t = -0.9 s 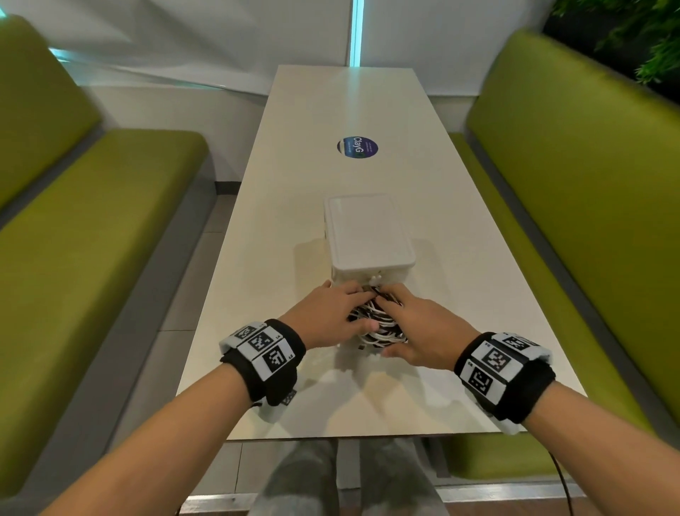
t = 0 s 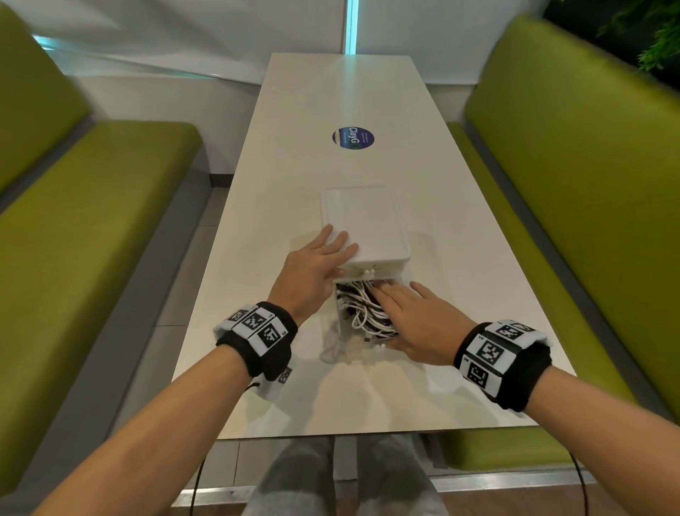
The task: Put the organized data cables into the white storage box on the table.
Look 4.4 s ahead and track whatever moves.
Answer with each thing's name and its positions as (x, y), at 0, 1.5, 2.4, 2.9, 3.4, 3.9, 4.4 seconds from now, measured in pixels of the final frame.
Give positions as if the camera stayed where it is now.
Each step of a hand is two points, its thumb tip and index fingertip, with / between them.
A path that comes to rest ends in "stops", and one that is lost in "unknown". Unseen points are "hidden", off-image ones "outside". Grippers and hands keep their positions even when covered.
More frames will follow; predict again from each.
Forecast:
bundle of black and white data cables: (367, 309) (369, 305) (366, 302) (365, 301) (364, 297) stops
clear plastic storage box drawer: (367, 319) (368, 316) (365, 312) (363, 313) (364, 308) stops
left hand: (331, 273)/(355, 248) (373, 294)/(367, 237) (362, 310)/(363, 235) (352, 295)/(360, 241) (357, 305)/(363, 236) (364, 314)/(365, 237) (361, 309)/(366, 241)
right hand: (380, 341)/(372, 283) (385, 341)/(381, 304) (393, 341)/(364, 302) (406, 340)/(371, 306) (406, 332)/(377, 299) (389, 319)/(372, 297) (396, 319)/(390, 312)

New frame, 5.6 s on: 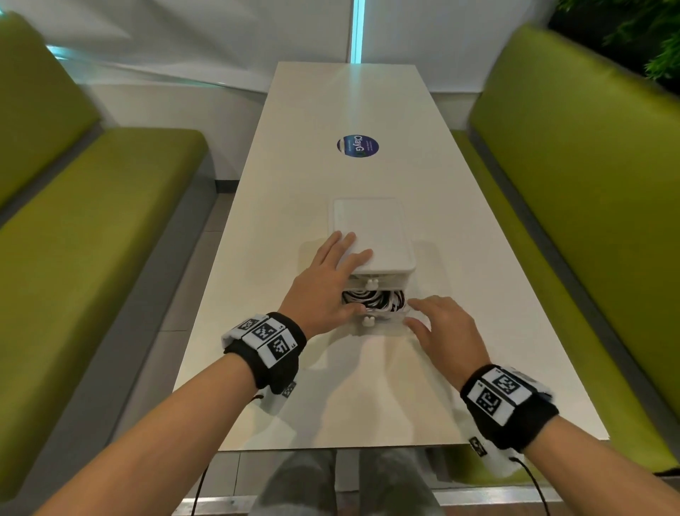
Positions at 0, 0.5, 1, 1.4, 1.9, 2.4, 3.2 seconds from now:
clear plastic storage box drawer: (372, 309) (370, 308) (371, 309) (369, 307) (369, 300) (368, 297) (363, 295)
left hand: (366, 307)/(368, 251) (369, 319)/(369, 252) (359, 316)/(367, 252) (354, 312)/(367, 252) (348, 302)/(363, 252) (338, 292)/(363, 251) (335, 292)/(334, 237)
right hand: (408, 323)/(410, 305) (401, 313)/(397, 304) (399, 313)/(393, 299) (414, 319)/(401, 302) (406, 307)/(389, 260) (393, 293)/(387, 259) (378, 293)/(398, 263)

